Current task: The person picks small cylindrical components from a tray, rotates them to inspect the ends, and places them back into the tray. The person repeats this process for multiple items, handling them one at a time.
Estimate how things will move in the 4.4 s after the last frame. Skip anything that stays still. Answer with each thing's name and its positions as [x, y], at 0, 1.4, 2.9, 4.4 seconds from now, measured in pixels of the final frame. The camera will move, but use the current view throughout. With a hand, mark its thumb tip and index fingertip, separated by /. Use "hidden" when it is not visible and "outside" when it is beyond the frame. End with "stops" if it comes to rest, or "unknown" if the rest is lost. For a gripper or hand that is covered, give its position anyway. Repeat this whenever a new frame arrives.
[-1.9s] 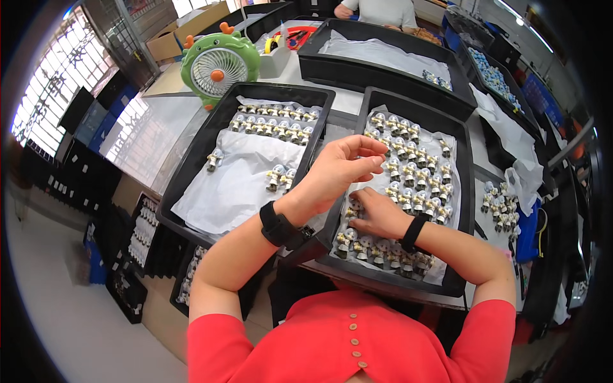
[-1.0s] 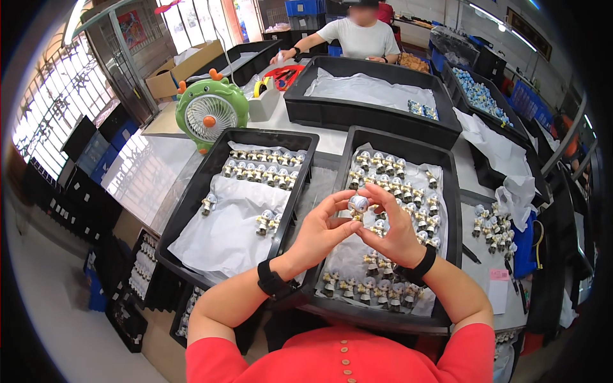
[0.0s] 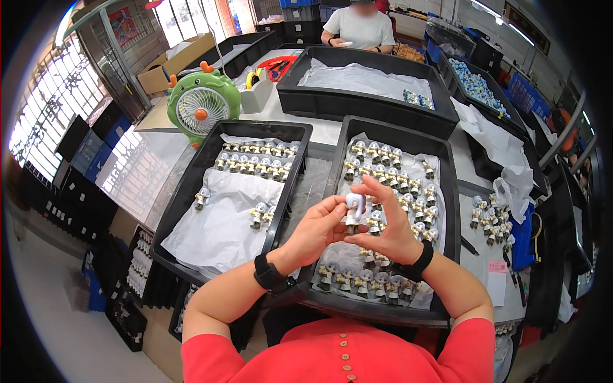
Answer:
small white and gold figurine: [353, 212] [352, 209] [241, 209] [243, 213]
small white and gold figurine: [368, 257] [368, 257] [368, 257] [352, 208]
left hand: [343, 203]/[357, 198] [350, 198]/[362, 191] [243, 206]/[240, 196] [350, 213]/[349, 188]
right hand: [352, 236]/[363, 177] [355, 235]/[359, 186] [366, 236]/[363, 216] [352, 235]/[363, 175]

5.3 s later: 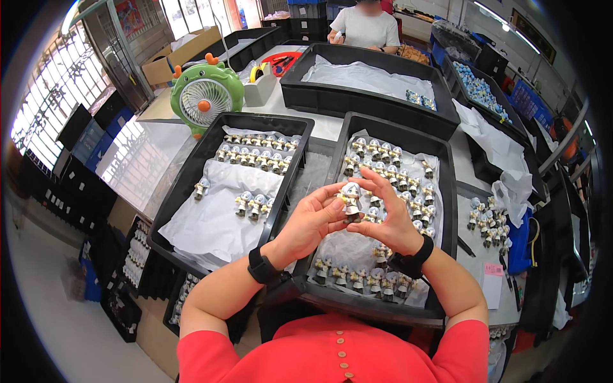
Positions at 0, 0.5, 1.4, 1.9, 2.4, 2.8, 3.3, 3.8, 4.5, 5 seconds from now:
small white and gold figurine: [351, 202] [350, 202] [350, 209] [356, 215] [354, 212] [351, 208] [352, 207] [352, 207] [224, 194] [233, 198]
left hand: [339, 198]/[348, 184] [338, 197]/[348, 185] [343, 204]/[353, 186] [360, 230]/[366, 194] [354, 226]/[365, 198] [348, 212]/[364, 194] [342, 201]/[362, 197] [339, 194]/[363, 192] [228, 196]/[223, 189] [235, 198]/[231, 192]
right hand: [349, 230]/[363, 170] [349, 231]/[361, 169] [349, 227]/[360, 179] [350, 225]/[357, 185] [350, 226]/[354, 192] [346, 233]/[351, 188] [346, 237]/[352, 190] [349, 238]/[354, 187] [355, 214]/[352, 192] [366, 205]/[367, 190]

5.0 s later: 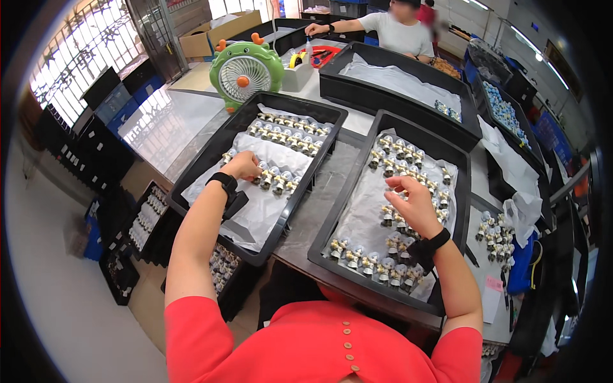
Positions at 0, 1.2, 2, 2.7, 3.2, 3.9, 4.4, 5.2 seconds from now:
small white and gold figurine: hidden [381, 185] [382, 187] [378, 194] [379, 194] [378, 192] [341, 160] [249, 169]
left hand: [260, 173]/[256, 168] [381, 198]/[380, 171] [371, 180]/[382, 172] [380, 198]/[389, 184] [370, 180]/[390, 185] [366, 176]/[389, 182] [346, 162]/[356, 154] [252, 170]/[251, 158]
right hand: [387, 196]/[390, 182] [372, 211]/[400, 157] [373, 216]/[407, 154] [367, 218]/[386, 169] [366, 227]/[381, 172] [370, 224]/[380, 172] [384, 206]/[396, 160] [390, 192]/[392, 167]

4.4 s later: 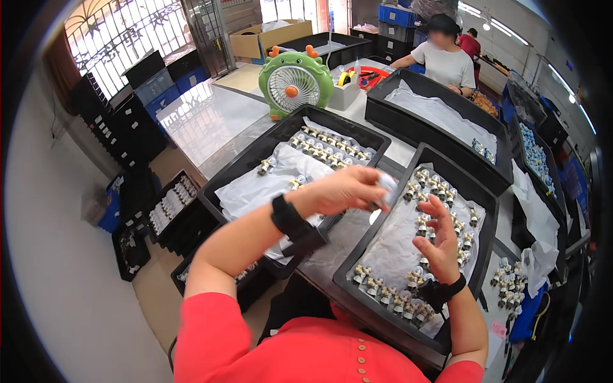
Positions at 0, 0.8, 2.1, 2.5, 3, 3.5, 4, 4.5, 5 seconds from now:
small white and gold figurine: [382, 191] [285, 180] stops
small white and gold figurine: [361, 274] [361, 274] [388, 247] [407, 231] [409, 232] [412, 231] [418, 225] [404, 225] [408, 226]
left hand: [384, 192]/[394, 186] [287, 181]/[287, 169] [402, 205]/[408, 197] [406, 243]/[414, 217] [406, 241]/[414, 220] [407, 235]/[413, 216] [403, 218]/[412, 210] [392, 203]/[414, 212] [400, 206]/[418, 213]
right hand: [413, 241]/[431, 197] [420, 227]/[426, 203] [387, 253]/[387, 234] [406, 237]/[410, 219] [408, 236]/[412, 218] [412, 236]/[416, 215] [409, 240]/[427, 217] [423, 229]/[429, 213] [418, 229]/[418, 213]

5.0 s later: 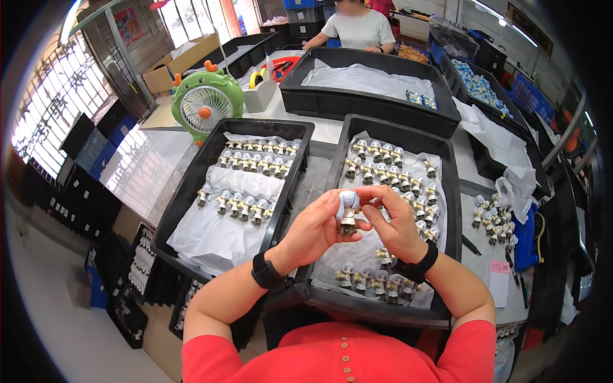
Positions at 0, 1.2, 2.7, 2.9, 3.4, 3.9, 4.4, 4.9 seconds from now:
small white and gold figurine: [348, 212] [348, 211] [297, 186] [210, 181] [213, 192] [217, 192] [228, 197] [228, 199]
left hand: [335, 192]/[360, 191] [331, 189]/[361, 188] [301, 178]/[311, 162] [216, 175]/[214, 168] [214, 197]/[216, 186] [214, 200]/[221, 187] [229, 196]/[229, 188] [227, 199]/[228, 192]
right hand: [367, 208]/[359, 192] [351, 238]/[369, 173] [365, 236]/[367, 176] [359, 227]/[358, 177] [363, 221]/[358, 187] [361, 224]/[354, 197] [360, 223]/[353, 200] [360, 224]/[353, 205]

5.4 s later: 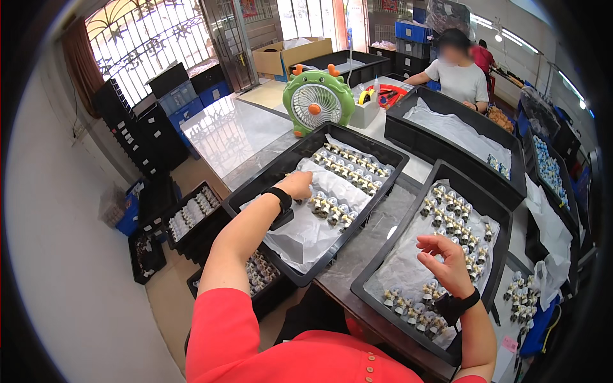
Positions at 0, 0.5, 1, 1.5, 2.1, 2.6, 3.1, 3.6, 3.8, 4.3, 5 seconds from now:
white tissue paper sheet: [298, 230] [298, 230] [298, 230] [298, 230] [307, 230] [302, 229] [311, 217] [327, 198] stops
left hand: [309, 193]/[308, 183] [289, 188]/[286, 182] [292, 184]/[292, 181] [278, 213]/[278, 186] [289, 242]/[286, 236] [276, 239]/[283, 234] [284, 242]/[300, 229] [295, 169]/[295, 169] [298, 164]/[301, 165] [308, 162]/[310, 158] [307, 197]/[305, 177]
right hand: [421, 257]/[421, 240] [419, 259]/[418, 243] [419, 259]/[418, 243] [420, 260]/[419, 244] [417, 263]/[415, 249] [347, 259]/[341, 245] [323, 228]/[338, 222] [355, 212]/[365, 203] [361, 216]/[373, 208] [348, 238]/[344, 216] [352, 225]/[350, 207]

